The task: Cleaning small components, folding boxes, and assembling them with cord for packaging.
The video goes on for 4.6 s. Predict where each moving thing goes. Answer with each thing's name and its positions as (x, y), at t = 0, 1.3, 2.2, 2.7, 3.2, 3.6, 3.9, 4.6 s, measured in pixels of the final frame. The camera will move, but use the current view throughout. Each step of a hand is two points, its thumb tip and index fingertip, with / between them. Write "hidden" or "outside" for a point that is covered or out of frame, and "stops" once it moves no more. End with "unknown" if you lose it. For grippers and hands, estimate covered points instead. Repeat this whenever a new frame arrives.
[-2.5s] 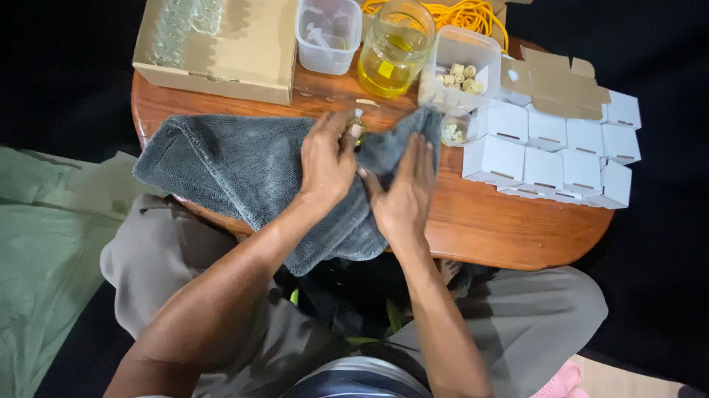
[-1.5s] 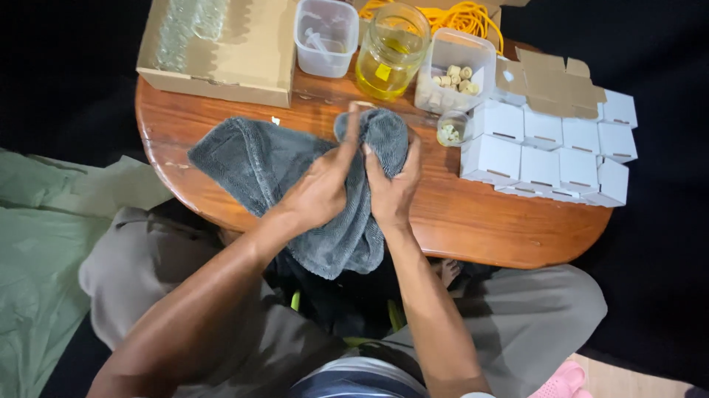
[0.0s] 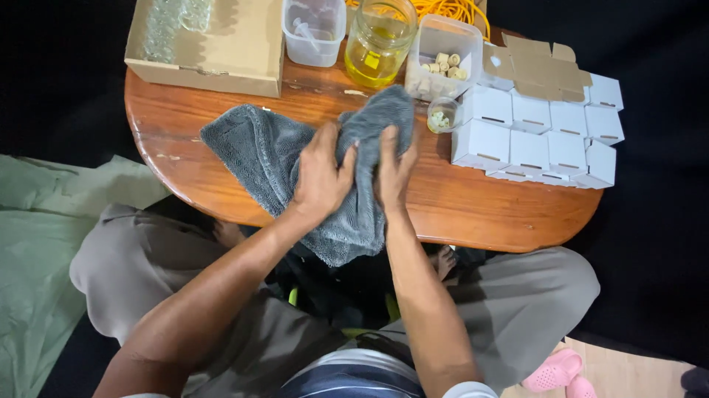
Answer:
gray microfiber towel: (316, 177) (330, 159) (336, 164) (331, 170) (331, 176) (334, 178) (308, 183) (301, 228)
small glass bottle of yellow liquid: hidden hidden hidden hidden hidden (315, 118) (300, 92) (317, 99)
left hand: (351, 140)/(347, 132) (372, 149)/(342, 128) (357, 151)/(353, 145) (353, 118)/(358, 124) (352, 144)/(346, 127) (307, 102)/(322, 100) (291, 82)/(305, 74) (315, 96)/(322, 82)
right hand: (389, 119)/(401, 106) (415, 127)/(431, 117) (384, 127)/(415, 112) (385, 126)/(396, 112) (375, 130)/(398, 108) (382, 139)/(416, 115) (336, 136)/(349, 110) (320, 170)/(324, 125)

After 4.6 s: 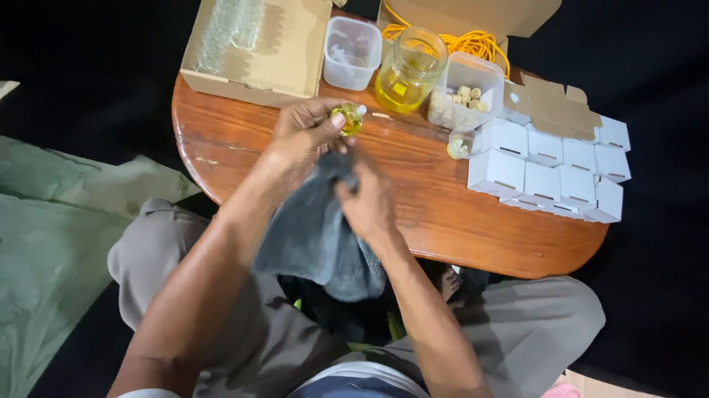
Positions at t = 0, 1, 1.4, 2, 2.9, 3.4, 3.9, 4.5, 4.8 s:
gray microfiber towel: (319, 238) (337, 224) (321, 233) (359, 211) (301, 239) (282, 191) (298, 205) (268, 166) (268, 166)
small glass bottle of yellow liquid: (349, 118) (362, 147) (328, 120) (344, 126) (261, 97) (256, 94) (274, 110) (360, 152) (324, 127)
small clear cup of plastic plugs: (460, 145) (460, 145) (460, 145) (460, 145) (460, 145) (460, 145) (460, 145) (440, 136) (466, 136)
left hand: (348, 116)/(354, 103) (369, 153)/(374, 143) (321, 104)/(332, 117) (348, 116)/(363, 110) (255, 80)/(282, 85) (274, 83)/(293, 94) (288, 99)/(303, 102) (369, 154)/(358, 142) (336, 125)/(319, 119)
right hand: (341, 184)/(348, 142) (393, 149)/(390, 129) (344, 172)/(344, 157) (334, 176)/(350, 153) (253, 209)/(244, 189) (263, 234)/(284, 173) (284, 191)/(291, 178) (437, 151)/(436, 146) (458, 150)/(461, 139)

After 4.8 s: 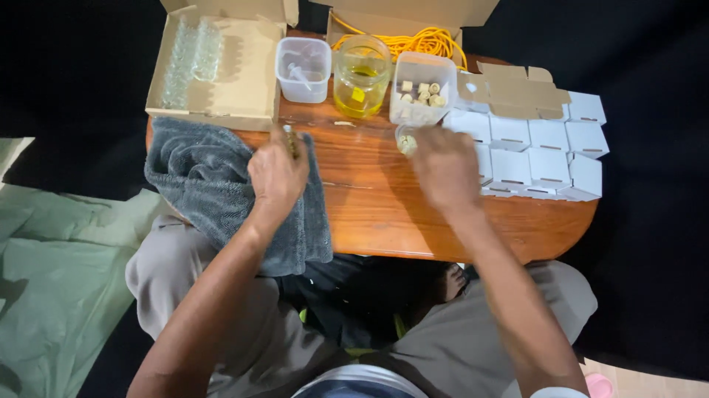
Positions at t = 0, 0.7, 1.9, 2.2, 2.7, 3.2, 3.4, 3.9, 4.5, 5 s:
small glass bottle of yellow liquid: (291, 142) (355, 153) (356, 146) stops
die-cut cardboard box blank: (516, 92) (513, 85) (394, 207) (402, 192) (402, 196) (400, 219) (400, 221) (397, 231) (385, 234) (385, 224)
left hand: (300, 138)/(284, 135) (364, 158)/(367, 143) (376, 182)/(383, 174) (369, 184)/(376, 165) (383, 191)/(381, 163) (388, 203)/(390, 183) (389, 204)/(388, 183) (390, 201)/(387, 178) (380, 196)/(382, 188) (372, 184)/(375, 179)
right hand: (421, 147)/(422, 136) (509, 104)/(508, 119) (410, 202)/(420, 174) (427, 190)/(435, 163) (420, 192)/(427, 160) (430, 186)/(434, 170) (428, 186)/(432, 162) (418, 190)/(420, 181) (407, 197)/(411, 174) (424, 190)/(411, 172)

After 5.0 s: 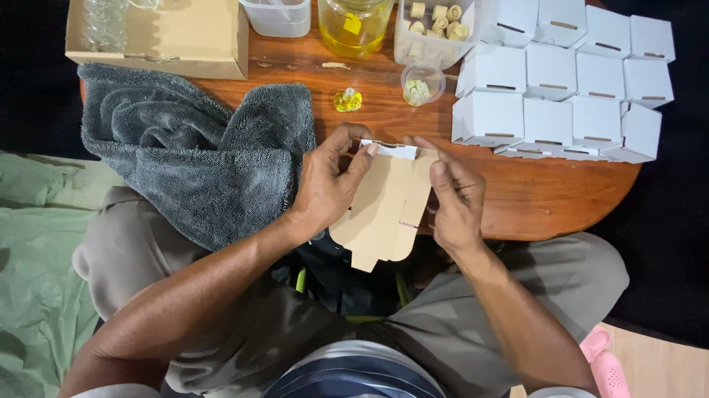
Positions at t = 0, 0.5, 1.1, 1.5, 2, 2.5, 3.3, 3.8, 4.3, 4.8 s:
die-cut cardboard box blank: (384, 206) (383, 208) (380, 209) (389, 214) (378, 174) (387, 172) (386, 172) (388, 180) (383, 197) (389, 196)
left hand: (369, 150)/(372, 145) (371, 159)/(375, 150) (376, 159)/(370, 149) (388, 164)/(395, 142) (363, 139)/(369, 129) (375, 158)/(374, 135) (379, 166)/(379, 127) (381, 176)/(381, 133) (377, 174)/(388, 145) (363, 164)/(380, 156)
right hand: (434, 162)/(418, 137) (423, 162)/(413, 145) (363, 233)/(411, 135) (392, 187)/(390, 178) (367, 213)/(396, 148) (383, 204)/(402, 143) (377, 211)/(392, 151) (371, 218)/(392, 151) (365, 224)/(380, 158) (390, 202)/(396, 161)

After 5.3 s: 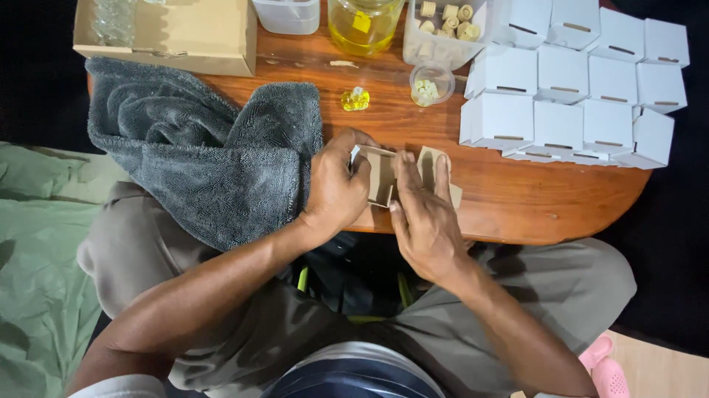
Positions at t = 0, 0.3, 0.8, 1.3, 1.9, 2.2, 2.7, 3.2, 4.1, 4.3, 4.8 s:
die-cut cardboard box blank: (390, 179) (398, 172) (395, 168) (404, 168) (399, 180) (394, 193) (435, 207) (515, 139) (595, 49) stops
left hand: (361, 156)/(378, 146) (349, 144)/(365, 133) (349, 141)/(361, 128) (353, 152)/(368, 135) (367, 161)/(381, 147) (386, 164)/(392, 134) (398, 154)/(407, 157) (413, 192)/(424, 165) (321, 53)/(333, 34) (319, 52)/(332, 39) (348, 71)/(362, 54)
right hand: (395, 200)/(397, 155) (460, 167)/(471, 132) (407, 237)/(446, 135) (416, 213)/(460, 115) (412, 121)/(396, 102) (407, 159)/(401, 150) (483, 177)/(476, 173) (569, 95)/(561, 97) (431, 13)/(414, 7) (431, 15)/(430, 11) (328, 93)/(328, 68)

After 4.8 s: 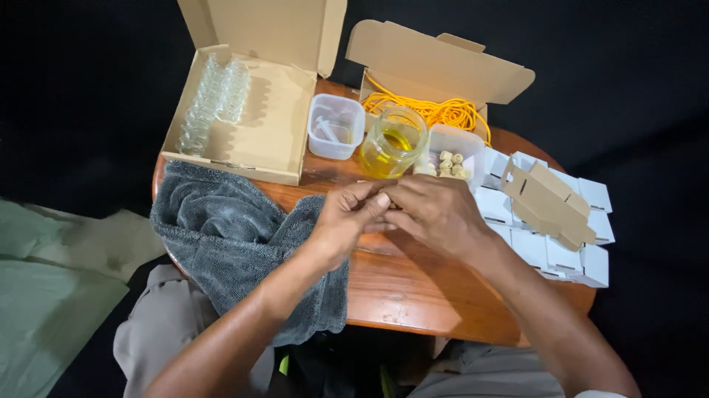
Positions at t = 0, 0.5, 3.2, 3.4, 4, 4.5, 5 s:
wooden bottle cap: (389, 203) (361, 187) hidden hidden hidden hidden hidden
orange cord: (438, 114) (401, 107) (404, 196) (400, 200) (400, 197) (402, 201) (407, 213)
stack of flat cardboard box blanks: hidden hidden outside (611, 357) (574, 192) (576, 208) (576, 208)
left hand: (387, 199)/(395, 186) (363, 176)/(372, 173) (407, 269)/(415, 271) (404, 267)/(412, 266) (402, 264)/(410, 263) (408, 271)/(415, 270) (403, 298)/(404, 309)
right hand: (375, 217)/(377, 198) (400, 95)/(396, 94) outside (627, 373)/(647, 338) (548, 199)/(534, 177) (502, 237)/(511, 215) (397, 291)/(399, 278)

